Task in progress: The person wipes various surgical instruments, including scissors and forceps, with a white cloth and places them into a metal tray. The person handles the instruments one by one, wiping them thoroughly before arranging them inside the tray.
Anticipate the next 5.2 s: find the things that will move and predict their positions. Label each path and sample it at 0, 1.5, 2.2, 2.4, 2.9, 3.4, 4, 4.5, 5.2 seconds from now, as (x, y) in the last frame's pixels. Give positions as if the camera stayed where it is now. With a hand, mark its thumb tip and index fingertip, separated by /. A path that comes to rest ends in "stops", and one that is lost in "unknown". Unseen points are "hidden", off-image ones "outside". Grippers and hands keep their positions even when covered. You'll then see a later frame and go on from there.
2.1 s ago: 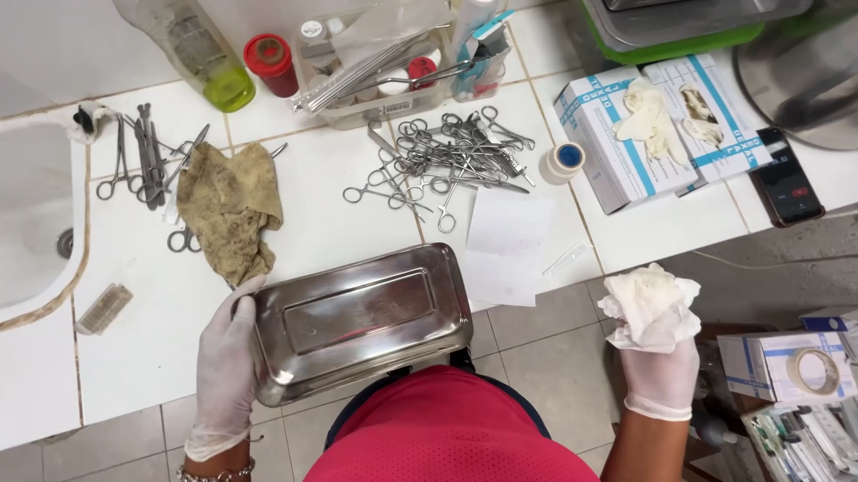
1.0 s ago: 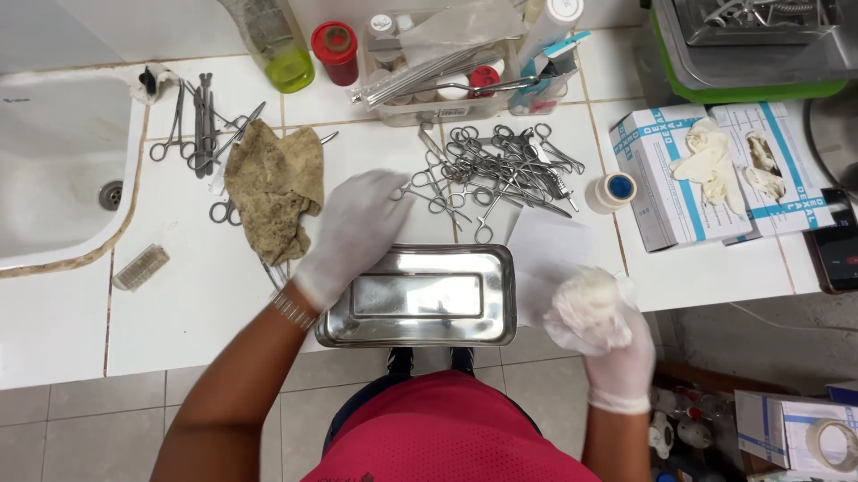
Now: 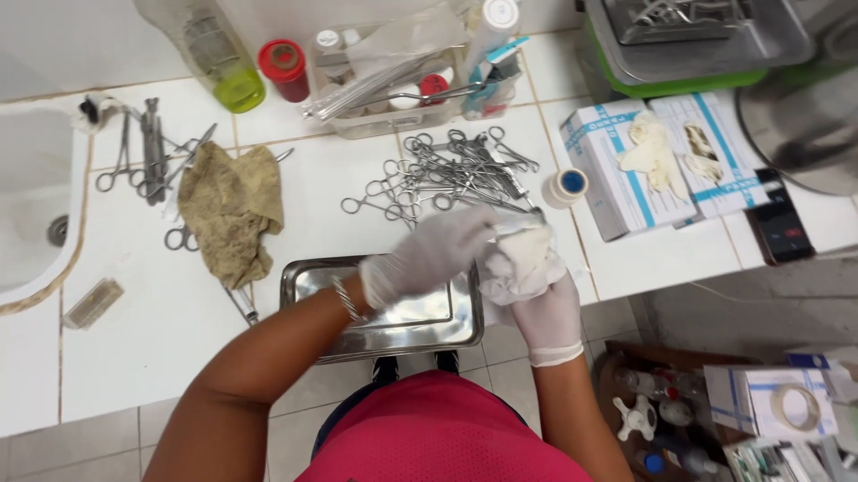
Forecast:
white wiping cloth: (520, 262) (454, 329) (510, 307) (556, 288) (512, 283) (548, 289) (588, 300) (547, 293) (531, 256)
flat steel retractor with bent ends: (504, 225) (465, 289) (438, 314) (384, 285) (379, 272) (367, 280) stops
flat steel retractor with bent ends: hidden hidden hidden (463, 153) (463, 153) (463, 153) hidden hidden (548, 211)
left hand: (495, 233)/(498, 227) (435, 343)/(442, 321) (379, 326)/(399, 335) (331, 298)/(349, 313) (333, 276)/(355, 283) (403, 221)/(413, 210) (492, 135)/(504, 124) (490, 160)/(503, 166) (502, 212)/(487, 210)
right hand: (537, 256)/(515, 234) (515, 311)/(489, 309) (477, 307)/(491, 295) (519, 281)/(529, 268) (484, 285)/(495, 262) (535, 294)/(521, 298) (569, 306)/(555, 302) (547, 295)/(553, 295) (555, 260)/(558, 248)

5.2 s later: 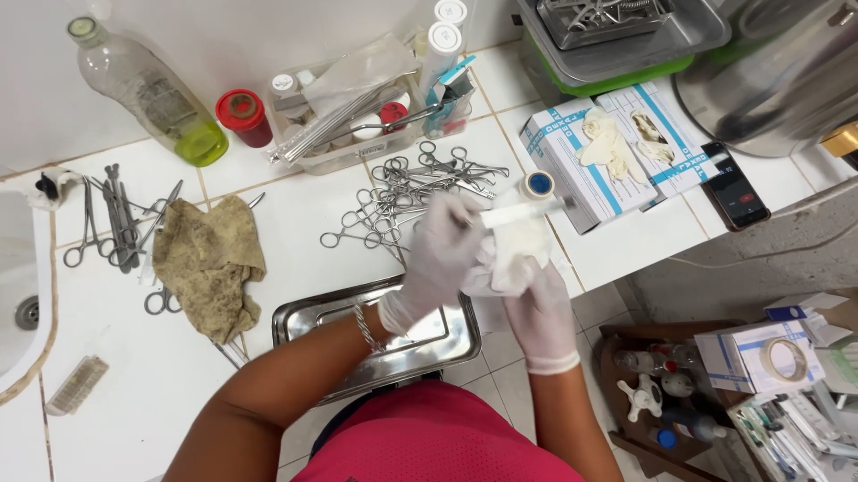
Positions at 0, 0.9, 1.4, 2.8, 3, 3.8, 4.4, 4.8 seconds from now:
white wiping cloth: (509, 257) (530, 274) (524, 287) (506, 285) (511, 311) (468, 330) (425, 328) (387, 323)
flat steel retractor with bent ends: (517, 212) (488, 301) (519, 290) (498, 256) (518, 280) (423, 300) (359, 314) (354, 313)
left hand: (474, 219)/(460, 220) (470, 319)/(459, 336) (485, 342)/(477, 340) (479, 292)/(471, 304) (493, 335)/(481, 328) (397, 384)/(379, 387) (302, 322)/(305, 354) (307, 318)/(320, 340)
right hand: (533, 257)/(533, 244) (522, 259)/(533, 276) (524, 290)/(523, 276) (541, 280)/(517, 253) (533, 274)/(508, 309) (485, 272)/(462, 311) (405, 322)/(399, 297) (374, 334)/(372, 311)

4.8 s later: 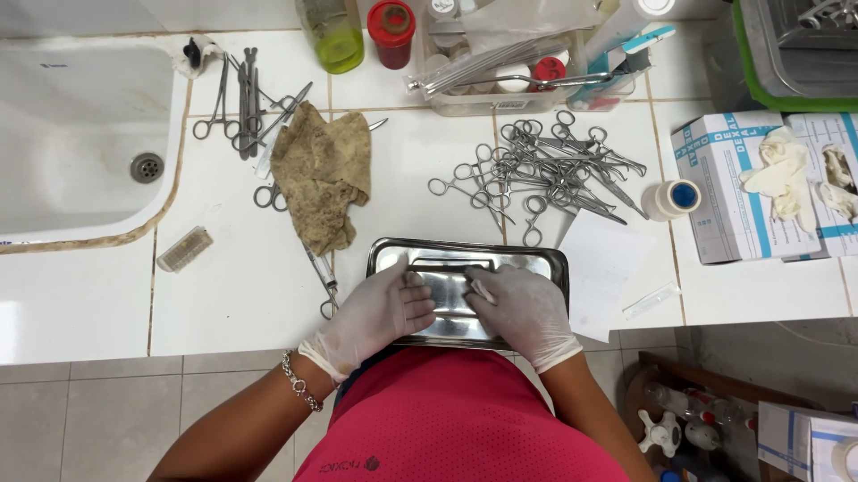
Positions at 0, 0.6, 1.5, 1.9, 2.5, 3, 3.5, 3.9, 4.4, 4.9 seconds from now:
white wiping cloth: (481, 291) (530, 297) (483, 280) (489, 280) (550, 299) (627, 324) (637, 322) (647, 318) (590, 172) hidden
flat steel retractor with bent ends: (450, 269) (480, 267) (451, 264) (452, 257) stops
left hand: (405, 259)/(412, 284) (441, 250)/(438, 267) (411, 278)/(425, 254) (404, 276)/(410, 260) (507, 213)/(505, 194) (545, 139)/(554, 136) (546, 141)/(558, 136) (555, 137)/(561, 136) (565, 135)/(563, 140) (575, 186)/(563, 157)
right hand: (467, 297)/(468, 272) (512, 292)/(524, 282) (476, 291)/(489, 283) (481, 285)/(492, 282) (543, 282)/(548, 253) (641, 299)/(618, 299) (646, 296)/(623, 296) (662, 282)/(645, 266) (577, 138)/(579, 137) (603, 124)/(615, 116)

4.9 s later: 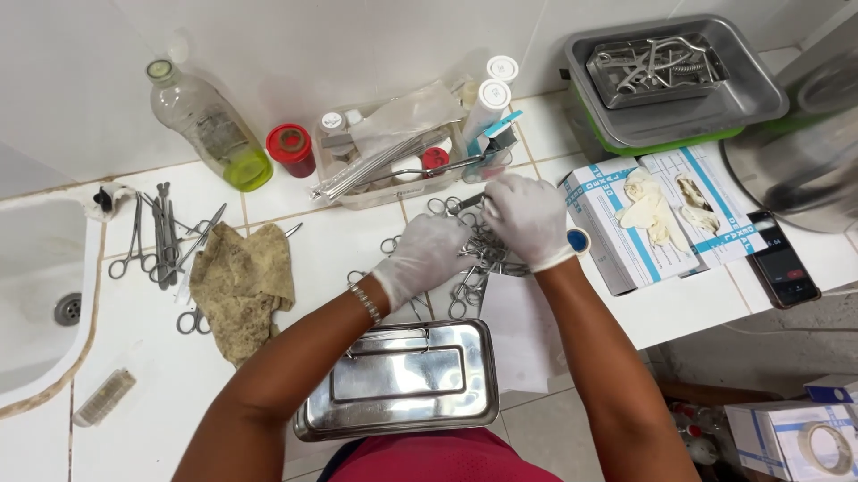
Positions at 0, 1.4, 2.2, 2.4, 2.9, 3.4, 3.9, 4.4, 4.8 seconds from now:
white wiping cloth: hidden (532, 286) (522, 321) (514, 309) (506, 320) (581, 298) (534, 337) (480, 357) (497, 349)
wider flat steel retractor: (471, 202) (494, 291) (493, 301) (515, 305) (488, 303) (461, 302) (489, 353) (511, 340) (507, 356)
left hand: (476, 259)/(460, 235) (473, 302)/(489, 310) (483, 323)/(482, 322) (487, 338)/(490, 318) (478, 351)/(473, 356) (447, 321)/(464, 326) (476, 372)/(476, 375) (477, 382)/(466, 371) (471, 397)/(463, 392)
right hand: (485, 202)/(493, 194) (518, 271)/(532, 260) (513, 345)/(534, 307) (511, 325)/(533, 299) (506, 301)/(510, 287) (542, 330)/(533, 312) (535, 306)/(519, 295) (472, 328)/(476, 326) (488, 338)/(486, 323)

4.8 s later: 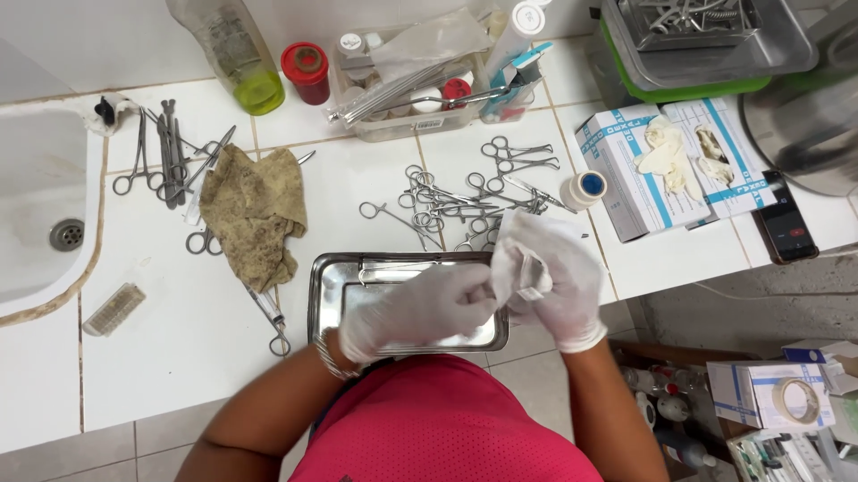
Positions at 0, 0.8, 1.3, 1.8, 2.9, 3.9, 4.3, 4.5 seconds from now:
white wiping cloth: (519, 266) (539, 272) (569, 285) (451, 337) (456, 302) (511, 294) (553, 303) (579, 319)
wider flat steel retractor: (534, 265) (527, 296) (405, 322) (388, 297) (406, 276) stops
left hand: (496, 303)/(485, 302) (531, 328)/(492, 331) (409, 306)/(402, 314) (337, 282)/(358, 296) (374, 277)/(363, 273) (436, 230)/(428, 215) (521, 176)/(516, 167) (520, 179)/(521, 183)
right hand: (511, 255)/(509, 241) (525, 248)/(524, 247) (523, 289)/(517, 276) (439, 312)/(433, 283) (465, 281)/(462, 268) (494, 269)/(498, 245) (540, 273)/(545, 254) (572, 286)/(569, 271)

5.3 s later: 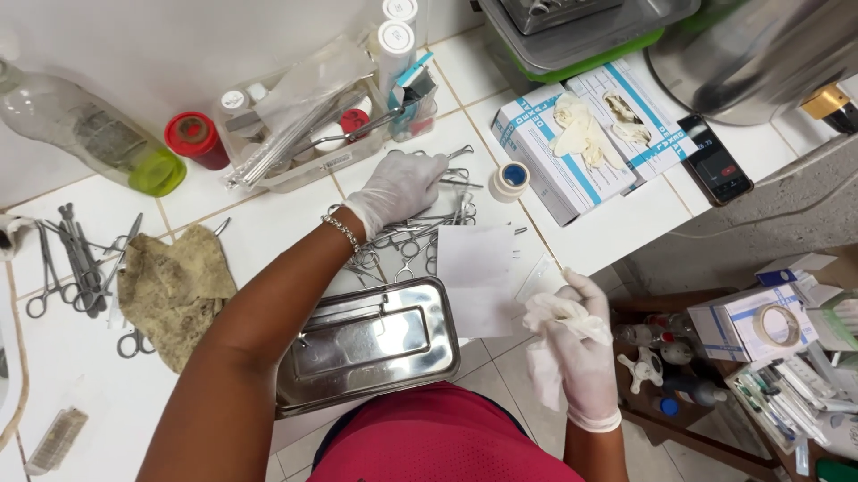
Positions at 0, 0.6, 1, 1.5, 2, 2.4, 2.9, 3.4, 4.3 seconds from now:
white wiping cloth: (556, 337) (576, 268) (518, 280) (517, 319) (513, 318) (515, 319) (518, 342) (530, 353) (545, 381)
slim steel scalpel handle: hidden (461, 193) (492, 289) (478, 302) (471, 309) (473, 310) (501, 314) (502, 314) (532, 339)
left hand: (438, 184)/(433, 177) (444, 224)/(458, 235) (470, 311)/(474, 307) (434, 322)/(434, 324) (429, 338)/(430, 348) (426, 337)/(430, 341) (445, 349)/(446, 352) (464, 342)/(466, 344) (477, 376)/(477, 373)
right hand: (550, 320)/(565, 277) (577, 262)/(546, 253) (505, 248)/(502, 268) (504, 288)/(502, 293) (497, 292)/(523, 295) (500, 304)/(527, 306) (511, 318)/(530, 321) (519, 338)/(539, 334) (523, 352)/(523, 356)

